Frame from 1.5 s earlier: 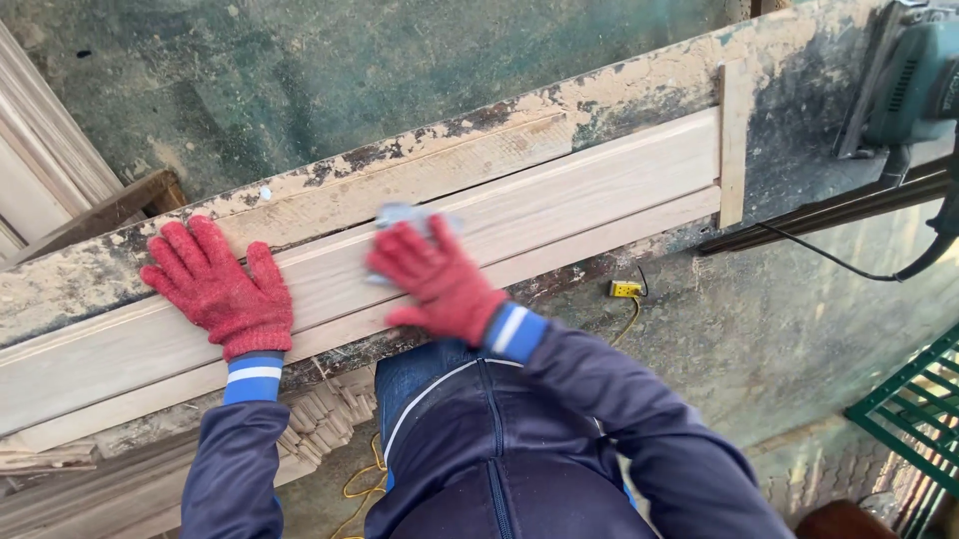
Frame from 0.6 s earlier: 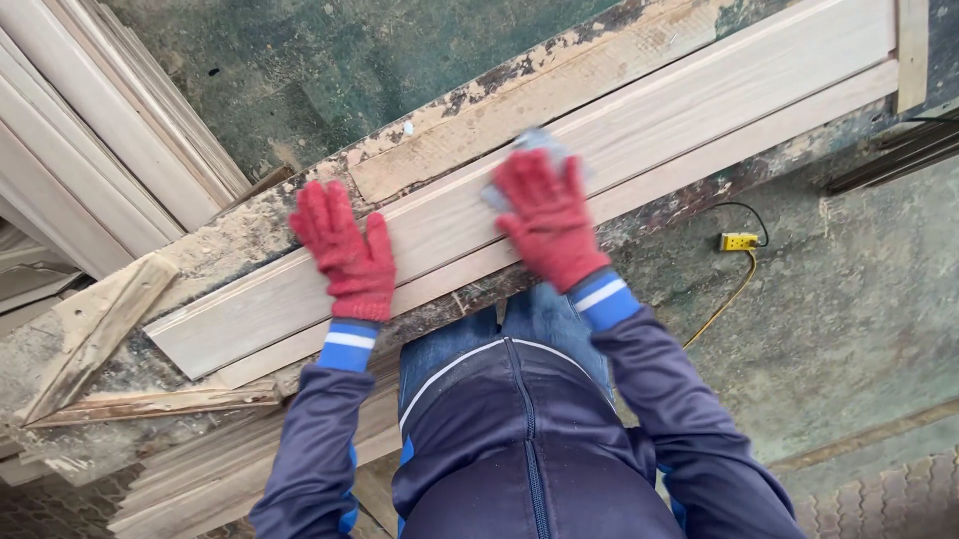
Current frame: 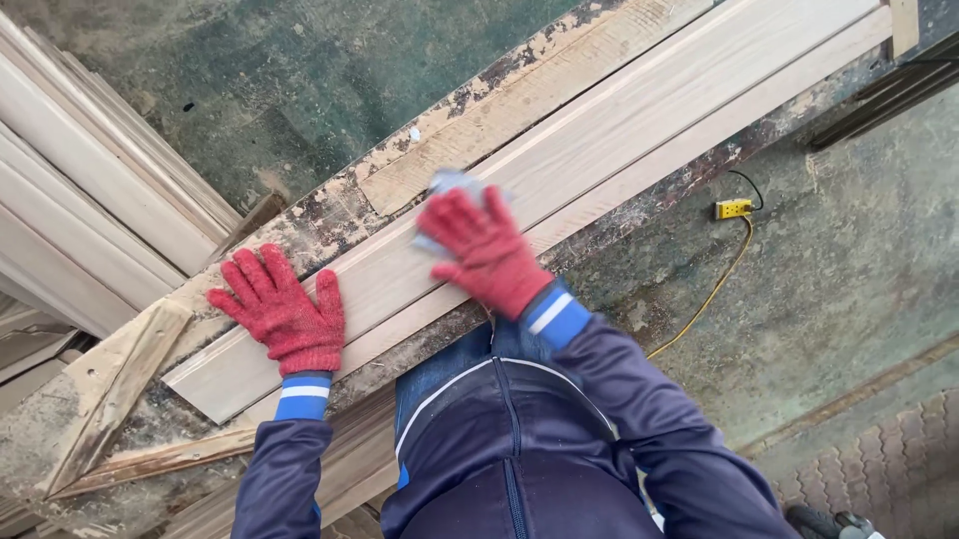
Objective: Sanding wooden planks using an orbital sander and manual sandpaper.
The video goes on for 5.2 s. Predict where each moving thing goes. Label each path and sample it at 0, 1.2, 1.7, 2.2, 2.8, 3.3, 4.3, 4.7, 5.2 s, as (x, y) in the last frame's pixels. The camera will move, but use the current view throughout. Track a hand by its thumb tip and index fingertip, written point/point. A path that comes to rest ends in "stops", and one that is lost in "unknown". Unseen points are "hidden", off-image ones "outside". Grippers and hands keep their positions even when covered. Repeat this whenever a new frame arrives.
light blue-grey folded sandpaper: (457, 207) (582, 129) (487, 193) (788, 35) outside outside (504, 196) (598, 148) (552, 206)
left hand: (332, 272)/(269, 244) (328, 270)/(266, 241) (329, 270)/(268, 241) (334, 259)/(282, 234) (507, 168)/(440, 152) (502, 176)/(436, 164) (356, 278)/(293, 305) (360, 277)/(297, 302) (364, 283)/(298, 308)
right hand: (425, 276)/(416, 215) (526, 178)/(553, 116) (429, 261)/(447, 186) (720, 65)/(765, 6) (845, 16)/outside (792, 61)/outside (538, 291)/(477, 242) (609, 247)/(560, 197) (574, 291)/(522, 245)

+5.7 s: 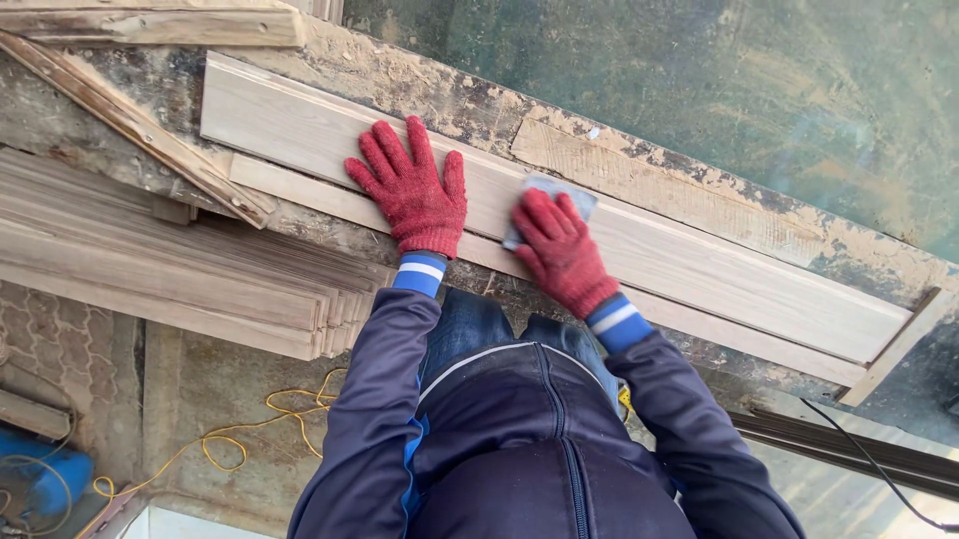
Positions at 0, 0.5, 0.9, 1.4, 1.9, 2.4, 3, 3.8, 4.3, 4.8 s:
light blue-grey folded sandpaper: (550, 211) (520, 187) (627, 227) (750, 275) (751, 264) (718, 263) (865, 286) (758, 304) (469, 208) (138, 94)
left hand: (458, 156)/(412, 121) (458, 153)/(412, 117) (458, 153)/(416, 115) (455, 152)/(414, 118) (487, 145)/(472, 101) (600, 168)/(585, 116) (605, 168)/(591, 116) (429, 186)/(382, 146) (196, 148)/(152, 105) (152, 155)/(143, 135)
right hand: (513, 251)/(510, 208) (484, 222)/(478, 182) (583, 250)/(588, 216) (711, 293)/(723, 262) (709, 273)/(727, 239) (674, 280)/(694, 244) (834, 293)/(875, 270) (719, 319)/(736, 286) (432, 242)/(440, 202) (126, 150)/(85, 98)

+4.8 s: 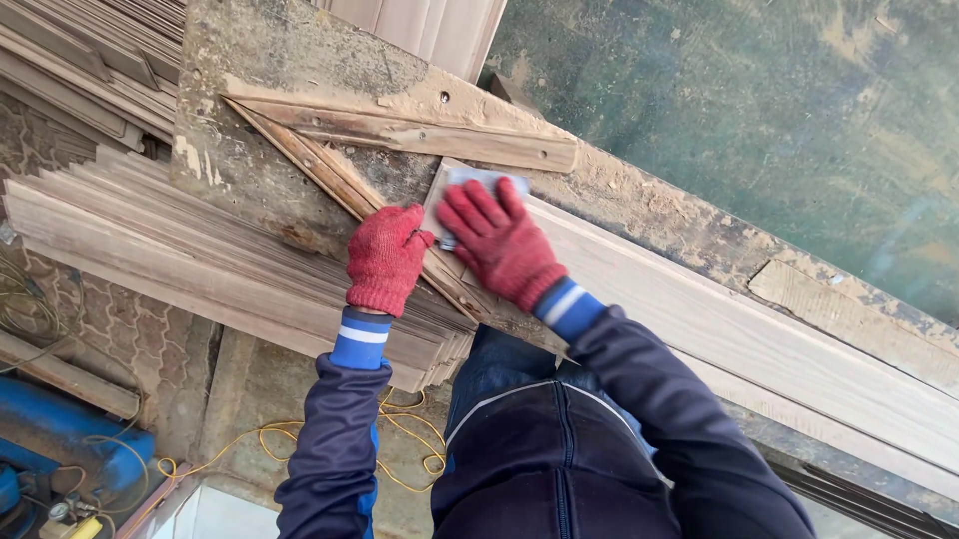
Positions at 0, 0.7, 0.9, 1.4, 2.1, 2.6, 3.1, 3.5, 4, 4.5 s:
light blue-grey folded sandpaper: (479, 201) (469, 186) (516, 208) (457, 164) (571, 236) (483, 187) (593, 265) (450, 163) (466, 168) (476, 172)
left hand: (432, 236)/(422, 215) (421, 226)/(417, 212) (421, 223)/(416, 209) (403, 195)/(398, 174) (398, 183)/(389, 174) (395, 179)/(389, 169) (393, 178)/(383, 165) (387, 173)/(376, 159) (417, 212)/(406, 186) (431, 212)/(420, 203)
right hand: (452, 247)/(436, 203) (436, 229)/(422, 185) (478, 248)/(473, 205) (421, 210)/(407, 163) (526, 267)/(531, 225) (438, 232)/(432, 188) (549, 283)/(558, 247) (409, 209)/(401, 161) (422, 217)/(415, 169) (428, 213)/(424, 168)

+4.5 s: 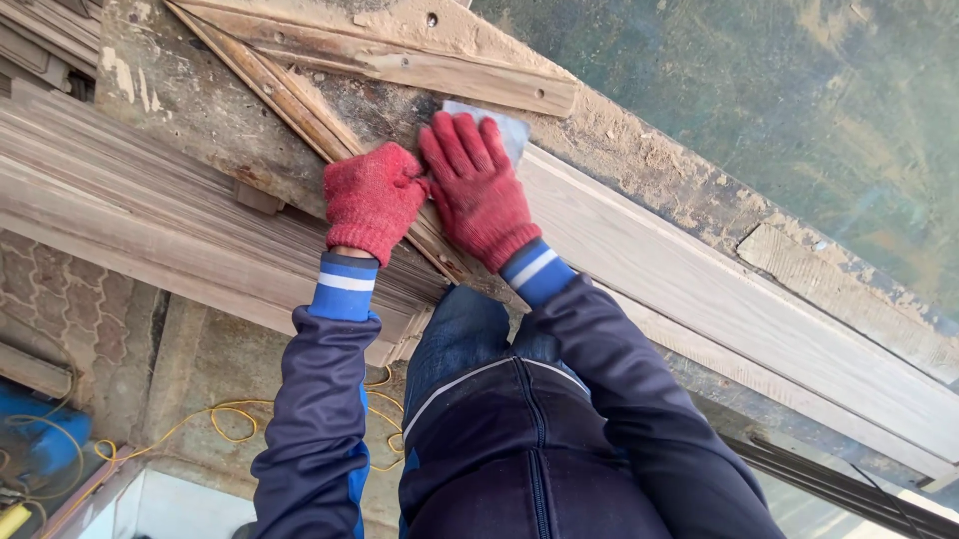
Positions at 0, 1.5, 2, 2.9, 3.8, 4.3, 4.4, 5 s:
light blue-grey folded sandpaper: (479, 139) (793, 312) (808, 319) (512, 192) (505, 181) (760, 313) (708, 282) (750, 303)
left hand: (423, 182)/(411, 172) (437, 203)/(430, 193) (462, 210)/(444, 179) (433, 211)/(424, 177) (433, 207)/(424, 165) (546, 215)/(532, 171) (637, 236)/(627, 186) (656, 249)/(649, 196)
right hand: (423, 182)/(422, 130) (748, 302)/(787, 279) (765, 313)/(798, 288) (474, 237)/(462, 194) (464, 221)/(456, 174) (721, 314)/(754, 286) (658, 295)/(684, 260) (704, 310)/(735, 280)

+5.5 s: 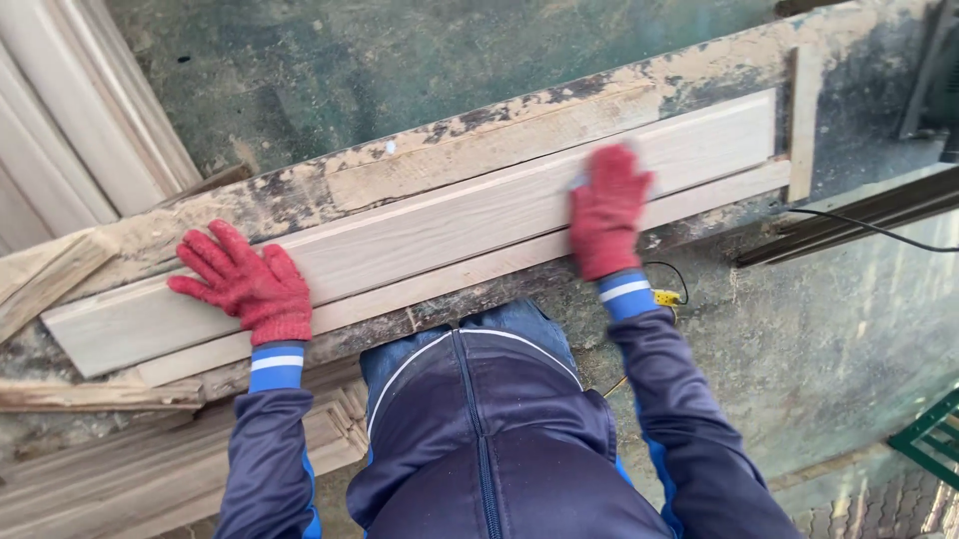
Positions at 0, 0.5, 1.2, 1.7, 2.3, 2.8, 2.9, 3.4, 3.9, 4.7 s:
light blue-grey folded sandpaper: (607, 171) (746, 114) (732, 130) (542, 186) (321, 264) (49, 336) (26, 339) (100, 343) (176, 344) (208, 374)
long pale wooden plank: (427, 234) (427, 234) (427, 234) (427, 234) (427, 234) (427, 234) (427, 234) (427, 234) (427, 234) (441, 285)
left hand: (277, 245)/(217, 219) (359, 205)/(299, 173) (363, 206)/(306, 174) (271, 238)/(198, 217) (75, 367)/(55, 357) outside outside/(7, 365) (41, 377)/(42, 354) (70, 350)/(82, 344) (118, 416)/(122, 420)
right hand: (578, 190)/(604, 149) (734, 111)/(762, 77) (718, 127)/(752, 103) (513, 227)/(513, 182) (304, 317)/(297, 277) (71, 390)/(2, 361) (31, 395)/outside (104, 383)/(73, 357) (170, 386)/(165, 338) (212, 417)/(189, 391)

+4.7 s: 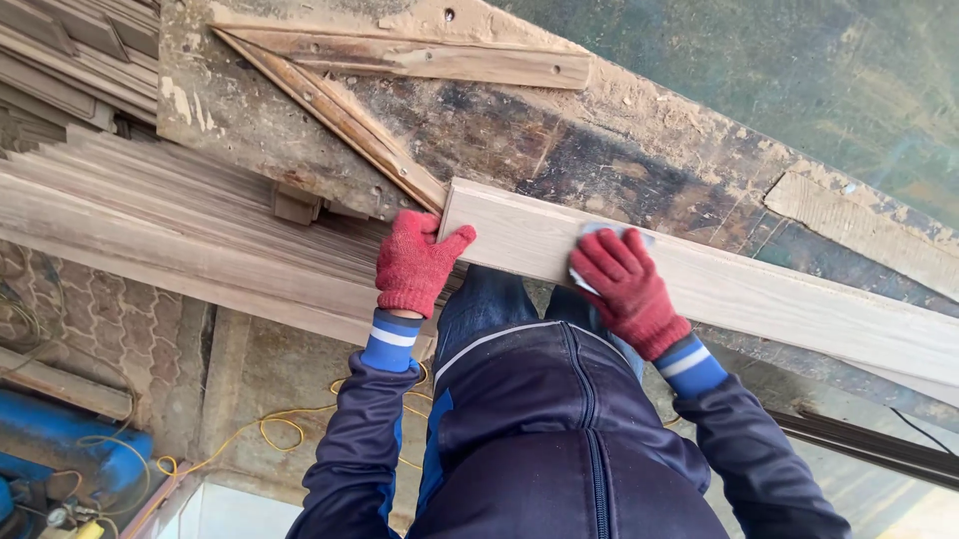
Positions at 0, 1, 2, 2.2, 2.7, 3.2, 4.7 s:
light blue-grey folded sandpaper: (611, 255) (476, 212) (511, 217) (460, 199) (475, 224) (473, 217) (764, 236)
long pale wooden plank: (757, 298) (764, 305) (781, 291) (774, 293) (766, 292) (762, 287) (737, 251)
left hand: (471, 227)/(433, 225) (466, 253)/(455, 259) (457, 243)/(450, 246) (458, 244)/(448, 244) (452, 248)/(455, 243) (464, 258)/(463, 245) (456, 228)/(446, 235)
right hand: (571, 289)/(569, 254) (460, 255)/(457, 216) (507, 239)/(490, 223) (453, 216)/(438, 202) (475, 246)/(451, 226) (471, 243)/(450, 214) (728, 240)/(756, 212)

